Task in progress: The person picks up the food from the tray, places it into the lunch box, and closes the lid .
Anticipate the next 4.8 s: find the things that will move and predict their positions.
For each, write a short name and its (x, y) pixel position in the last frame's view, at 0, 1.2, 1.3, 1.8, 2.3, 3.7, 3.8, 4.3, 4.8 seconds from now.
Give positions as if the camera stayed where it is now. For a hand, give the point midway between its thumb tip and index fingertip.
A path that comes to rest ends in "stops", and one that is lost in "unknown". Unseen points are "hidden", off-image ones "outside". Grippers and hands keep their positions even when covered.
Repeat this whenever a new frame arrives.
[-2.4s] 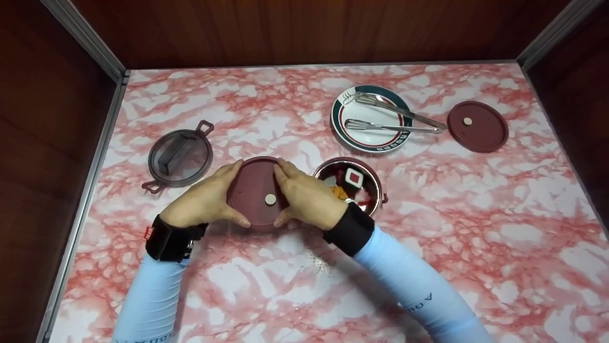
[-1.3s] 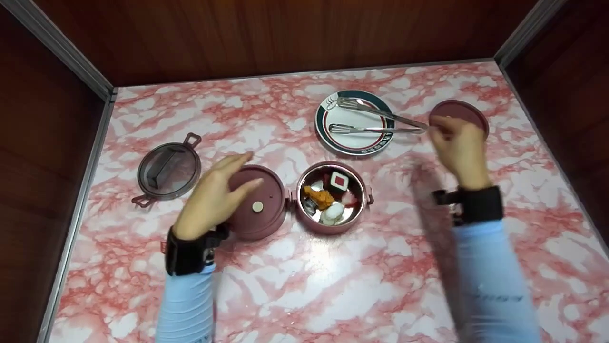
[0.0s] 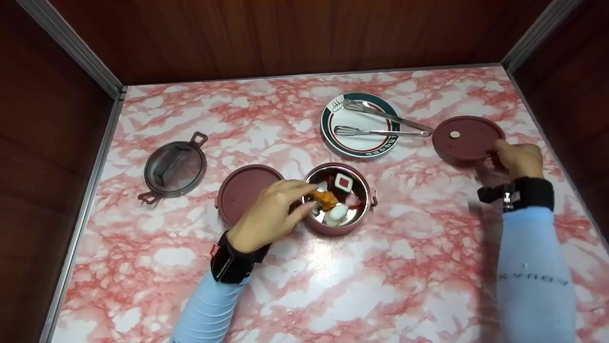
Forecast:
maroon inner lid with white valve: (468, 139) (354, 143) (351, 144) (346, 163) (347, 178) (337, 193) stops
left hand: (321, 192) (316, 154) (315, 153) (312, 155) (317, 168) (313, 189) (312, 189) (316, 184) (320, 196)
right hand: (497, 145) (381, 160) (376, 161) (380, 156) (378, 156) (369, 175) (369, 176) (368, 177) (361, 194)

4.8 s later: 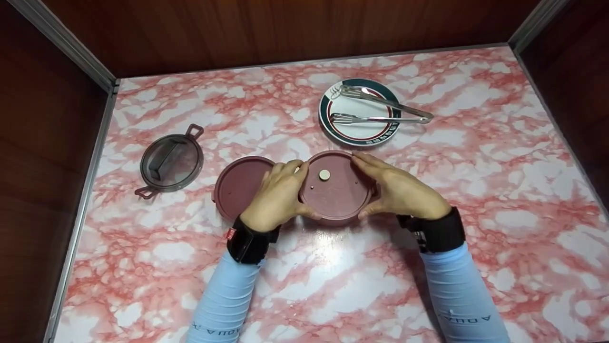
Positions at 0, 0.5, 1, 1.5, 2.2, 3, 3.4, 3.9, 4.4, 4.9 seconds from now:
maroon inner lid with white valve: (335, 185) (336, 185) (335, 185) (333, 185) (334, 186) (337, 185) (336, 185) (347, 182) (353, 179) (355, 177)
maroon steel-lined lunch box tier with food: (335, 195) (335, 195) (335, 195) (335, 195) (335, 195) (337, 195) (337, 196) (347, 193) (354, 189) (355, 188)
left hand: (319, 187) (319, 186) (318, 186) (324, 184) (326, 184) (321, 187) (321, 187) (334, 187) (336, 180) (331, 174)
right hand: (361, 184) (359, 180) (356, 181) (348, 183) (344, 184) (357, 180) (356, 180) (371, 170) (382, 169) (383, 168)

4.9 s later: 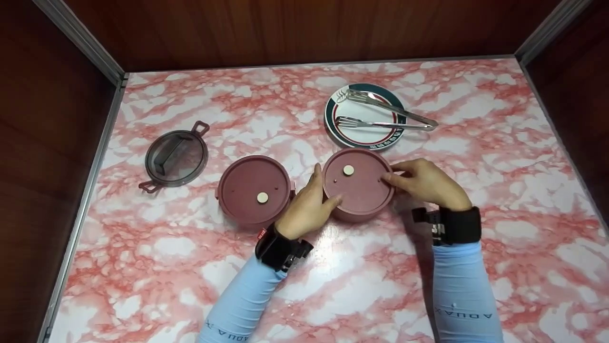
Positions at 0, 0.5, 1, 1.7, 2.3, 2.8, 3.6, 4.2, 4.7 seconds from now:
maroon inner lid with white valve: (358, 181) (358, 181) (357, 181) (359, 181) (357, 177) (314, 153) (250, 174) stops
maroon steel-lined lunch box tier with food: (358, 191) (358, 192) (357, 192) (360, 191) (357, 189) (314, 165) (250, 185) stops
left hand: (334, 176) (331, 174) (329, 173) (333, 173) (333, 169) (283, 138) (227, 157) (224, 159) (226, 166)
right hand: (386, 173) (388, 178) (389, 176) (382, 185) (382, 183) (344, 158) (281, 178) (284, 181) (288, 170)

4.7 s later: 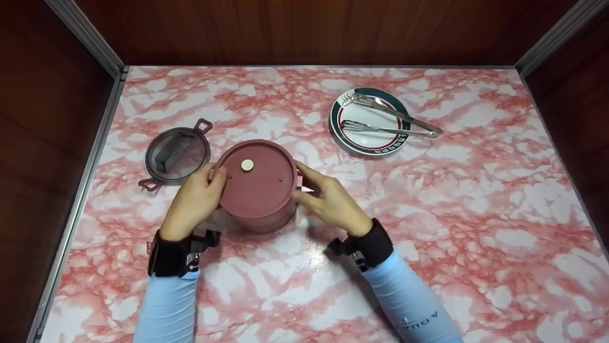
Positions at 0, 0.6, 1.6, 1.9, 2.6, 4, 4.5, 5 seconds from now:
maroon inner lid with white valve: (255, 178) (273, 177) (325, 170) stops
maroon steel-lined lunch box tier with food: (256, 190) (273, 188) (325, 182) stops
maroon lidded lunch box base: (260, 226) (276, 224) (322, 218) stops
left hand: (232, 166) (248, 167) (295, 159) (293, 156) (300, 165) (289, 165) (286, 172) (283, 181)
right hand: (295, 173) (312, 164) (365, 163) (367, 164) (362, 164) (365, 172) (371, 174) (372, 180)

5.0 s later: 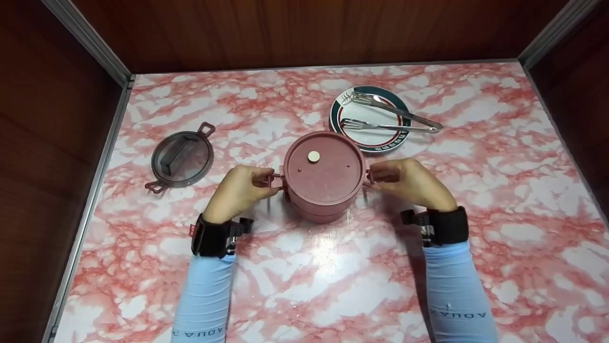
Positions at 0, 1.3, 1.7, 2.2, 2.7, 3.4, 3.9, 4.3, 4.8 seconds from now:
maroon inner lid with white valve: (324, 169) (324, 169) (324, 168) (324, 168) (324, 168) (324, 167) (324, 167) (327, 169) (336, 170)
left hand: (284, 180) (280, 169) (292, 163) (298, 171) (294, 173) (295, 172) (296, 172) (296, 173) (305, 173)
right hand: (372, 176) (371, 166) (368, 157) (363, 159) (365, 167) (360, 162) (364, 164) (366, 168) (374, 170)

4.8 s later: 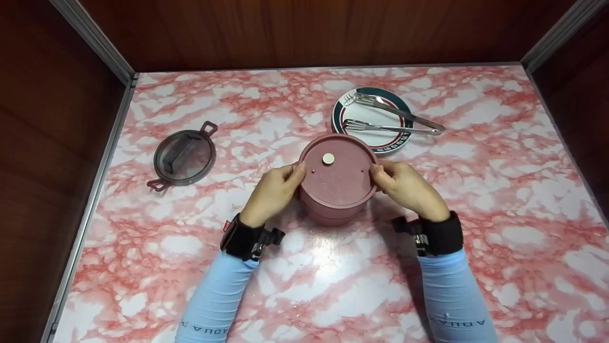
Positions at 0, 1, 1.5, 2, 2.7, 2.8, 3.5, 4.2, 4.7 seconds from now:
maroon steel-lined lunch box tier with food: (337, 183) (349, 182) (350, 183) (349, 182) (369, 187) stops
smoky transparent lid with handle: (184, 157) (184, 157) (184, 157) (184, 157) (184, 157) (184, 157) (191, 154) (213, 139) (297, 139)
left hand: (307, 173) (324, 174) (324, 170) (322, 170) (250, 149) (222, 145) (182, 147) (204, 131) (282, 129)
right hand: (376, 170) (383, 168) (384, 170) (388, 160) (410, 153) (412, 152) (410, 152) (411, 148) (417, 137)

